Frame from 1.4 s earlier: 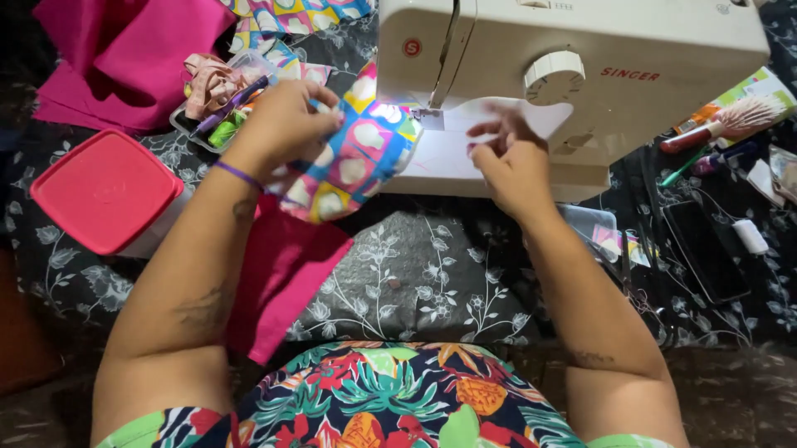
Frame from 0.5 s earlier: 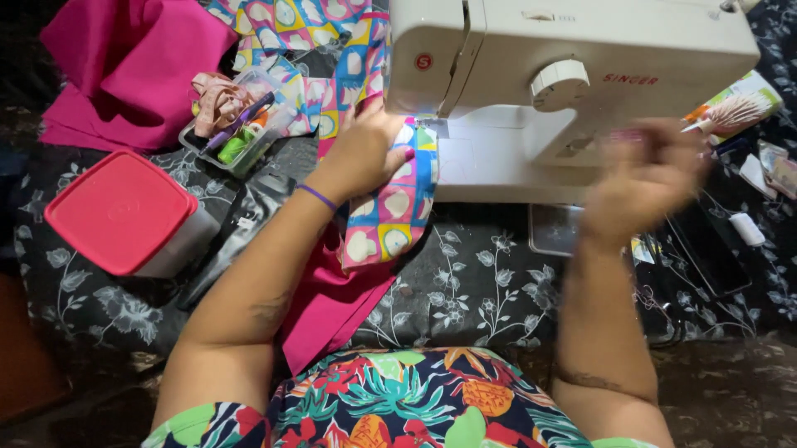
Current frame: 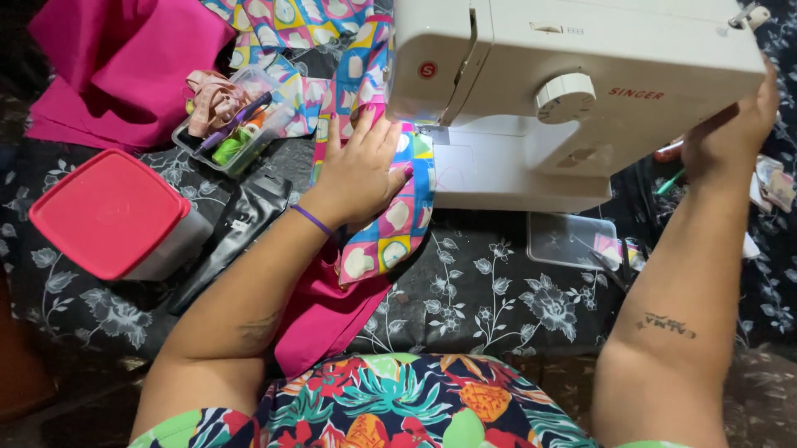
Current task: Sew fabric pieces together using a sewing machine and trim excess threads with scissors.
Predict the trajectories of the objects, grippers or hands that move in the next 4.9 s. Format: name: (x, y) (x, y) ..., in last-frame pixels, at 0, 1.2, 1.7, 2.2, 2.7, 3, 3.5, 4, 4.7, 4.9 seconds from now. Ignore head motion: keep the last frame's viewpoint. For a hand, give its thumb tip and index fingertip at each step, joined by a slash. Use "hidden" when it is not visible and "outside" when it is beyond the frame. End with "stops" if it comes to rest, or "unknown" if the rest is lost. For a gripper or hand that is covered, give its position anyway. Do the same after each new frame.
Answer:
colorful patterned and pink fabric piece: (389, 218) (383, 207) (352, 247) (347, 265) (360, 261) (365, 257) (374, 256) (373, 260) (363, 265) (363, 267)
metal scissors: (614, 271) (614, 271) (614, 271) (614, 271) (632, 272) (638, 276) (635, 277) (545, 274) (454, 233) (450, 234)
left hand: (410, 173)/(397, 125) (396, 131)/(382, 132) (368, 173)/(354, 174) (372, 192)/(370, 183) (380, 190)/(397, 189) (379, 199)/(409, 182) (403, 194)/(431, 174) (407, 201)/(433, 169) (396, 204)/(428, 177) (396, 203)/(426, 174)
right hand: (732, 60)/(738, 40) (775, 33)/(764, 42) (789, 25)/(761, 64) (431, 198)/(427, 175) (628, 305)/(637, 277) (633, 325)/(635, 290) (627, 327)/(639, 280) (548, 313)/(553, 284) (463, 287)/(469, 252) (459, 284)/(465, 252)

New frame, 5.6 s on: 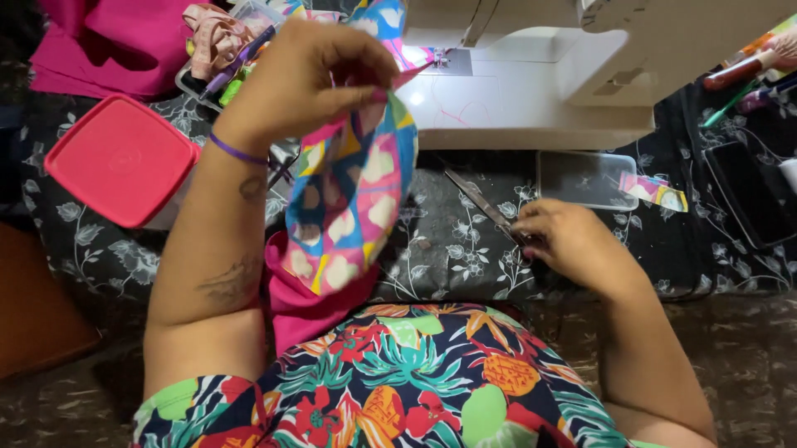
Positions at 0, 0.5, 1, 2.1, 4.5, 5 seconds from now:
colorful patterned and pink fabric piece: (349, 193) (393, 111) (456, 145) (433, 257) (385, 43) (292, 64)
metal scissors: (493, 213) hidden hidden (476, 136) stops
left hand: (385, 98)/(392, 79) outside/(363, 2) unknown
right hand: (517, 254)/(511, 234) (413, 175)/(415, 151) (591, 70)/(622, 71) (525, 260)/(542, 241) (469, 96)/(462, 85) (380, 129)/(375, 138)

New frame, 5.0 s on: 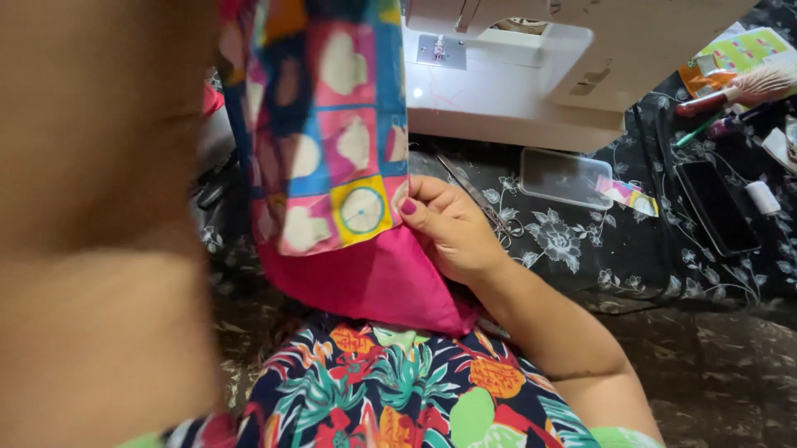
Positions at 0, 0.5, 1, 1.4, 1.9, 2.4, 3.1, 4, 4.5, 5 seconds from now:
colorful patterned and pink fabric piece: (324, 137) (344, 198) (346, 199) (358, 195) (356, 212) (350, 211) (322, 207) (312, 202) stops
right hand: (395, 198)/(389, 205) (425, 230)/(425, 217) (416, 236)/(428, 258) (411, 229)/(420, 219) (364, 238)/(393, 174) (367, 252)/(396, 183) (404, 162)/(389, 153) (400, 157)/(381, 168) (397, 164)/(386, 172) (390, 162)/(374, 163)

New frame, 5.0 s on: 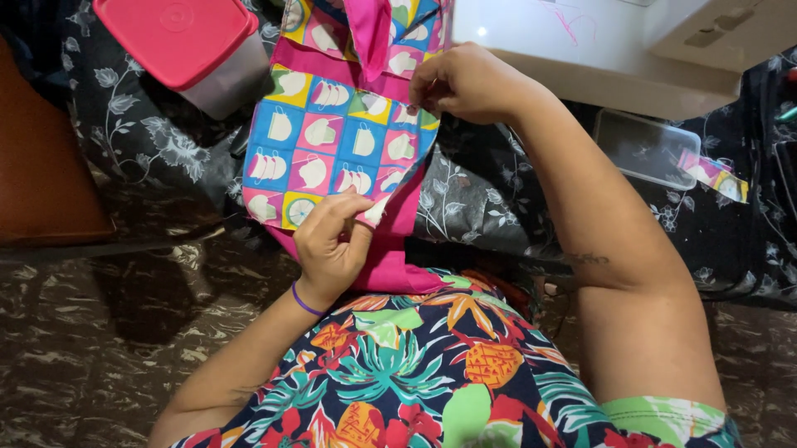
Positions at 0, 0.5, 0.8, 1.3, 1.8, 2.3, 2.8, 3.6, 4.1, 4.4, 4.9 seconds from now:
colorful patterned and pink fabric piece: (342, 147) (341, 145) (340, 146) (345, 152) (353, 160) (360, 158) (361, 156) (377, 185) stops
left hand: (367, 213)/(371, 207) (384, 216)/(390, 211) (380, 215)/(390, 213) (379, 212)/(388, 213) (405, 236)/(413, 233) (398, 214)/(406, 205) (407, 211)/(405, 209) (444, 142)/(457, 154) (440, 155)/(445, 156) (429, 152)/(445, 151) (441, 140)/(450, 140)
right hand: (436, 104)/(418, 104) (438, 91)/(413, 103) (436, 92)/(418, 104) (453, 82)/(449, 91) (427, 113)/(448, 123) (429, 108)/(452, 112) (436, 109)/(474, 102) (437, 199)/(455, 170) (429, 216)/(439, 209) (461, 183)/(456, 181) (460, 156)/(457, 154)

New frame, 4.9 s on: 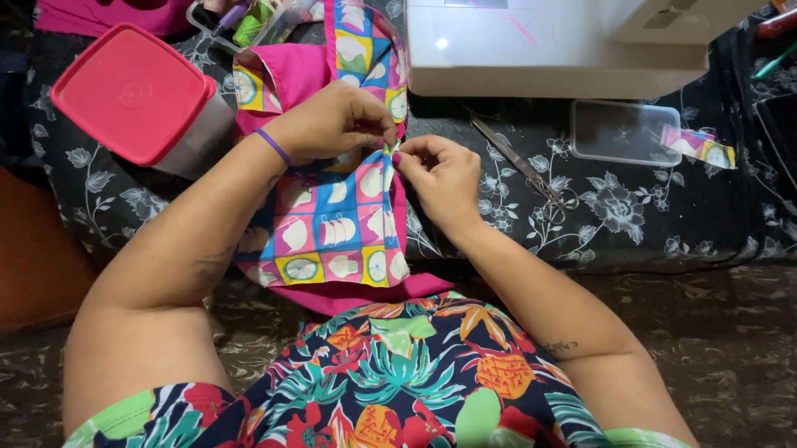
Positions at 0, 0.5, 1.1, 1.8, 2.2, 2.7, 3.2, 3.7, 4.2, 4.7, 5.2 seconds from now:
colorful patterned and pink fabric piece: (326, 202) (331, 201) (332, 203) (329, 205) (329, 205) (330, 199) (332, 192) (333, 185) stops
left hand: (382, 142)/(390, 141) (381, 143)/(389, 143) (381, 152)/(393, 153) (377, 153)/(397, 157) (381, 152)/(401, 158) (374, 146)/(398, 146) (383, 140)/(402, 131) (390, 135)/(403, 125) (395, 137)/(405, 125) (397, 148)/(404, 123) (396, 147)/(402, 121)
right hand: (401, 155)/(398, 154) (393, 163)/(397, 159) (403, 186)/(402, 168) (407, 198)/(393, 181) (410, 203)/(399, 200) (399, 210)/(392, 205) (378, 208)/(399, 207) (390, 191)/(388, 201) (392, 207)/(385, 217) (394, 225)/(391, 227) (397, 230)/(394, 238)

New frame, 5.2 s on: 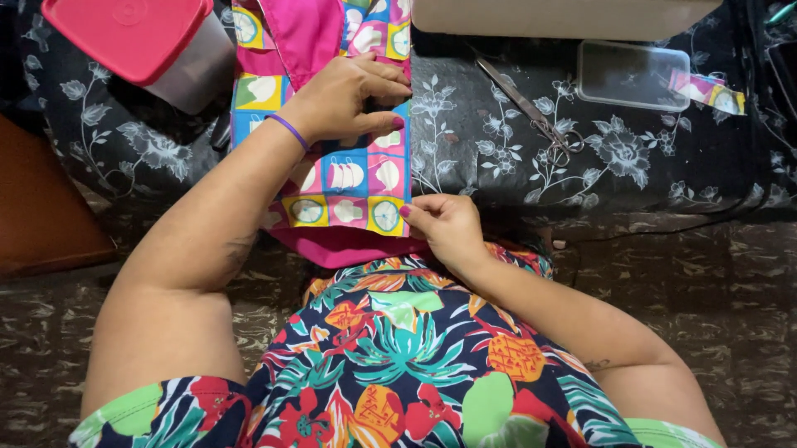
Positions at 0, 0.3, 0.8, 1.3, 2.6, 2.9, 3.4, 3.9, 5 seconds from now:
colorful patterned and pink fabric piece: (339, 157) (339, 156) (336, 156) (335, 156) (336, 157) (339, 155) (340, 160) (331, 137) (351, 78)
left hand: (402, 123)/(409, 96) (406, 124)/(408, 98) (400, 123)/(408, 89) (398, 121)/(408, 88) (388, 106)/(407, 86) (396, 91)/(405, 78) (375, 84)/(384, 85) (361, 6)/(367, 11) outside
right hand: (402, 208)/(399, 216) (399, 211)/(399, 211) (401, 219)/(401, 220) (405, 223)/(405, 221) (411, 234)/(430, 224) (413, 234)/(441, 231) (417, 236)/(451, 235) (410, 189)/(442, 189) (408, 135)/(444, 133)

